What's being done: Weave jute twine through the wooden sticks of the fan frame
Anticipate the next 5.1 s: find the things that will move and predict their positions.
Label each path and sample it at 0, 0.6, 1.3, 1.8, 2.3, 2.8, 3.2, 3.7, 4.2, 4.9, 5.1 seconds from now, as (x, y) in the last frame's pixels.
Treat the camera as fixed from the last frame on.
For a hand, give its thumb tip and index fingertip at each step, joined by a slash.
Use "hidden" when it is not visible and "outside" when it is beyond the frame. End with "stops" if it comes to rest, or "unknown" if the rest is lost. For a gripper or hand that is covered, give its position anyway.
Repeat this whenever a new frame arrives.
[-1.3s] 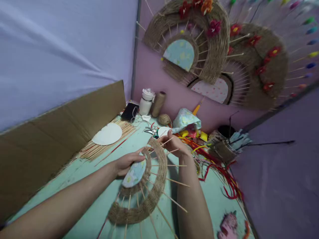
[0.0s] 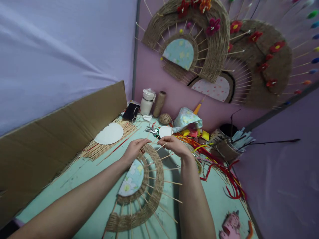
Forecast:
woven semicircular fan frame: (142, 185) (141, 181) (140, 175) (146, 167) (145, 164) (145, 162) (143, 157) (144, 157) (147, 151) (144, 144) (143, 143)
jute twine strand: (156, 143) (159, 139) (156, 144) (161, 138) (165, 137) (168, 133) (165, 137) (164, 139) (168, 137) (172, 132) (173, 133)
left hand: (148, 139)/(151, 141) (146, 137)/(149, 139) (139, 131)/(143, 132) (145, 145)/(149, 137) (142, 143)/(148, 134) (142, 142)/(146, 131) (138, 138)/(143, 133) (134, 141)/(145, 135) (143, 148)/(149, 134) (140, 141)/(144, 128) (140, 140)/(143, 126)
right hand: (159, 143)/(158, 145) (165, 138)/(166, 141) (157, 142)/(157, 146) (165, 134)/(161, 138) (168, 131)/(162, 140) (173, 127)/(169, 133) (171, 129)/(164, 138) (165, 136)/(162, 141) (172, 131)/(167, 139) (175, 128)/(172, 134) (178, 127)/(171, 133)

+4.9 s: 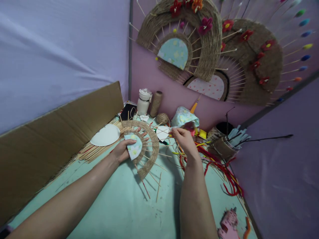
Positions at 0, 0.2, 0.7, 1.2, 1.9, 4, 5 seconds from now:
woven semicircular fan frame: (141, 145) (140, 144) (140, 143) (143, 141) (137, 134) (142, 140) (143, 143)
jute twine strand: (168, 131) (170, 133) (164, 138) (167, 135) (171, 131) hidden (175, 165)
left hand: (137, 142)/(140, 128) (136, 141)/(139, 127) (137, 140)/(140, 127) (142, 145)/(143, 140) (137, 137)/(135, 134) (149, 150)/(146, 147) (147, 150)/(147, 143)
right hand: (172, 128)/(169, 133) (174, 126)/(168, 133) (163, 135)/(163, 141) (168, 131)/(166, 137) (174, 126)/(169, 133) unknown

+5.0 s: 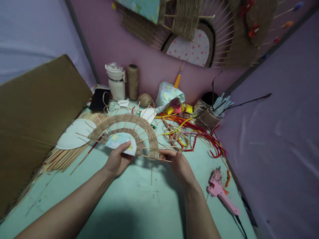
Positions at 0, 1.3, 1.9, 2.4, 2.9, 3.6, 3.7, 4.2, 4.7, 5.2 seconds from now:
woven semicircular fan frame: (125, 134) (110, 130) (127, 135) (128, 140) (124, 148) (113, 144) (113, 143) (112, 142) (114, 141) (124, 148)
jute twine strand: (163, 150) (153, 152) (159, 154) (161, 157) (164, 160) (159, 156) (159, 155) (161, 156) stops
left hand: (131, 142)/(129, 133) (121, 135)/(120, 130) (131, 145)/(135, 134) (135, 157)/(144, 141) (129, 168)/(139, 154) (121, 161)/(131, 145) (121, 160)/(130, 145) (121, 158)/(130, 143) (121, 157)/(132, 145) (127, 165)/(141, 152)
right hand: (179, 149)/(159, 151) (155, 157)/(153, 159) (158, 156)/(154, 156) (154, 158)/(151, 159) (157, 163)/(156, 158) (164, 158)/(163, 153) (166, 156)/(165, 154) (171, 156)/(170, 155) (173, 154)/(171, 153) (163, 155)/(162, 153)

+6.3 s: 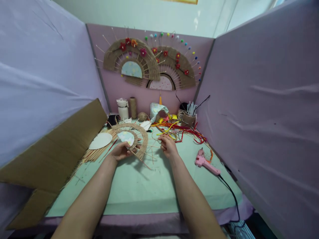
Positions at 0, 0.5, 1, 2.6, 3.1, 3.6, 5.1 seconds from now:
woven semicircular fan frame: (132, 137) (136, 138) (138, 140) (153, 136) (147, 139) (142, 136) (140, 135)
jute twine strand: (157, 138) (154, 139) (155, 142) hidden (158, 145) hidden (157, 146)
left hand: (130, 147)/(139, 140) (129, 147)/(138, 140) (131, 146)/(141, 142) (143, 147)/(146, 148) (141, 141)/(149, 146) (136, 141)/(144, 142) (133, 143)/(143, 140)
right hand: (161, 137)/(162, 136) (152, 143)/(153, 137) (152, 142)/(152, 140) unknown

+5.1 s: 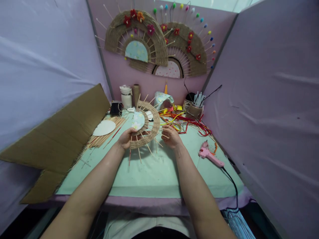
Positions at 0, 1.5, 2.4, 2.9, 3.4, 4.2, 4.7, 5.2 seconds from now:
woven semicircular fan frame: (145, 123) (146, 128) (142, 126) (145, 129) (152, 140) (153, 145) (153, 147) (154, 150)
jute twine strand: (161, 135) (164, 146) (165, 138) (166, 139) (171, 135) (175, 128) (177, 123) (173, 126)
left hand: (137, 131)/(147, 129) (136, 134)/(146, 135) (132, 132)/(141, 130) (133, 136)/(143, 135) (142, 139)/(151, 136) (147, 136)/(152, 137) (148, 139)/(153, 139) (150, 142)/(154, 141)
right hand: (162, 130)/(164, 127) (166, 130)/(168, 127) (168, 125)/(171, 125) (169, 128)/(171, 127) (167, 126)/(167, 126) unknown

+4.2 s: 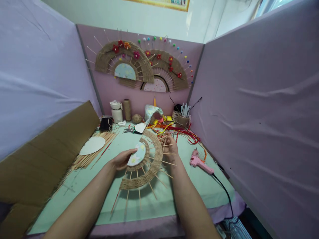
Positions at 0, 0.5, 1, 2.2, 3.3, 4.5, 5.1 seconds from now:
woven semicircular fan frame: (145, 159) (145, 161) (146, 165) (135, 185) (140, 190) (142, 190) (141, 180)
jute twine strand: (165, 140) (167, 136) (162, 138) (154, 142) (150, 146) (155, 143) (152, 145)
left hand: (138, 151)/(143, 151) (139, 153)/(144, 153) (141, 157)/(146, 155) (144, 159)/(154, 154) (149, 152)/(155, 159) (152, 154)/(153, 152) (146, 145)/(144, 142)

